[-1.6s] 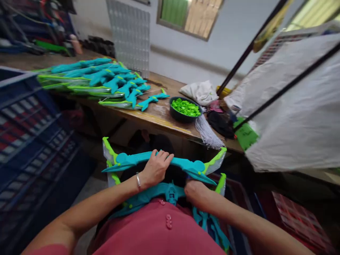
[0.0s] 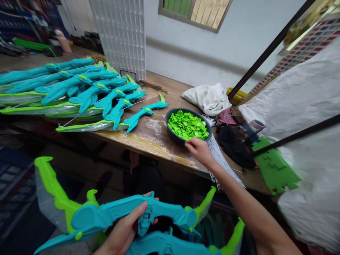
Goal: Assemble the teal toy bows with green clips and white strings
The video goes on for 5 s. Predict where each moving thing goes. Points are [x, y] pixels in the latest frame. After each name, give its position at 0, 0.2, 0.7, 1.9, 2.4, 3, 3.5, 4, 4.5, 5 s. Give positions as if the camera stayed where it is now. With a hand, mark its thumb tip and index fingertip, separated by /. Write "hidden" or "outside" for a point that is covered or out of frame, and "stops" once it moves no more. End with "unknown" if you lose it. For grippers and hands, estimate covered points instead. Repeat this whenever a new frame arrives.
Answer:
teal toy bow with green tips: [146, 212] [144, 208] [138, 209] [144, 213] [143, 207] [146, 204] [145, 209] [143, 207] [147, 217] [131, 195]
small green plastic clip: hidden hidden hidden [143, 217] [145, 212] [149, 210] [144, 221] [146, 214] [149, 224] hidden
left hand: [149, 200]/[151, 193] [145, 197]/[149, 194] [135, 193]/[146, 195] [140, 203]/[149, 194] [148, 213]/[151, 204] [150, 210]/[149, 216] [151, 222]/[152, 215] [138, 222]/[142, 193] [141, 219]/[146, 197] [122, 189]/[124, 195]
right hand: [185, 145]/[184, 147] [190, 125]/[188, 126] [190, 119]/[191, 124] [151, 237]/[137, 226] [146, 220]/[145, 204] [141, 221]/[147, 199] [143, 216]/[145, 203] [146, 207]/[147, 190] [155, 195]/[160, 192] [199, 137]/[198, 137]

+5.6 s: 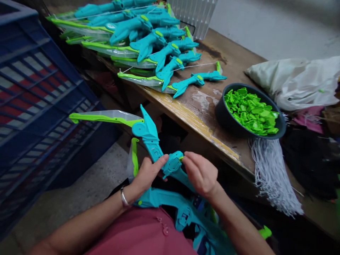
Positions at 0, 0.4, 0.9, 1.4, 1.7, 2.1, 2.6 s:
small green plastic clip: [182, 158] [174, 177] [172, 163] [172, 168] stops
left hand: [168, 155]/[166, 164] [170, 159]/[170, 163] [173, 165]/[173, 160] [171, 164]/[172, 161] [171, 165]/[173, 163] [171, 169]/[169, 169] [174, 168]/[173, 168]
right hand: [188, 166]/[181, 159] [180, 179]/[175, 174] [177, 171]/[169, 163] [180, 181]/[171, 173] [181, 185]/[173, 178] [180, 183]/[171, 175] [179, 182]/[171, 177]

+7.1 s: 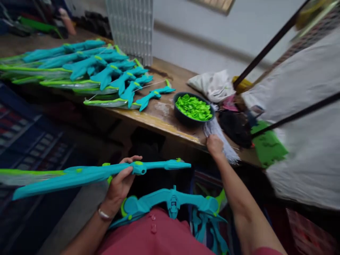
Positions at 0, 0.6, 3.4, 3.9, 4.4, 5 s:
teal toy bow with green tips: [138, 168] [136, 172] [139, 185] [114, 158] [79, 171] [113, 154]
white string: hidden [187, 133] [165, 168] [161, 179] [160, 174] [180, 178]
left hand: [132, 167]/[131, 163] [133, 163]/[135, 160] [134, 181]/[134, 178] [128, 167]/[124, 162] [100, 170]/[94, 168] [115, 152]/[121, 147]
right hand: [206, 138]/[207, 139] [179, 148]/[179, 151] [170, 173]/[167, 174] [131, 182]/[129, 179] [167, 169]/[164, 170] [191, 144]/[191, 147]

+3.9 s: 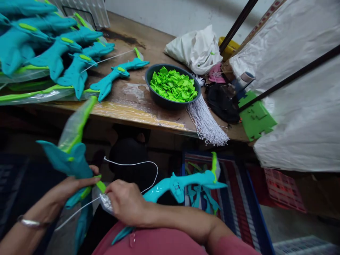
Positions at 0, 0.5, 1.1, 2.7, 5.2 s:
teal toy bow with green tips: [78, 174] [25, 204] [68, 173] [71, 185] [112, 178]
white string: [146, 181] [143, 178] [165, 184] hidden hidden
left hand: [101, 178]/[96, 172] [61, 192]/[55, 190] [70, 169]/[80, 158] [80, 176]/[91, 160] outside
right hand: [108, 198]/[103, 196] [150, 170]/[147, 173] [173, 139]/[175, 140] [173, 133]/[172, 139] unknown

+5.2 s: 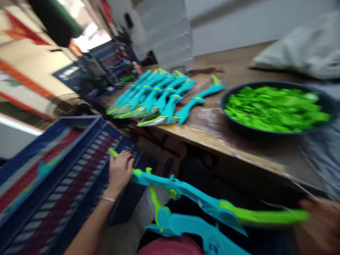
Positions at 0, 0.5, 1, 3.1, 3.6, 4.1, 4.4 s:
teal toy bow with green tips: [174, 188] [169, 184] [130, 190] [102, 199] [94, 202] [95, 204] [96, 204]
white string: hidden hidden hidden [86, 195] [87, 178] [94, 177] [92, 177]
left hand: [130, 160]/[129, 157] [112, 156]/[112, 154] [78, 166]/[100, 162] [87, 184]/[103, 173] [85, 180]/[100, 170] [91, 178]/[102, 180] [94, 177]/[103, 181]

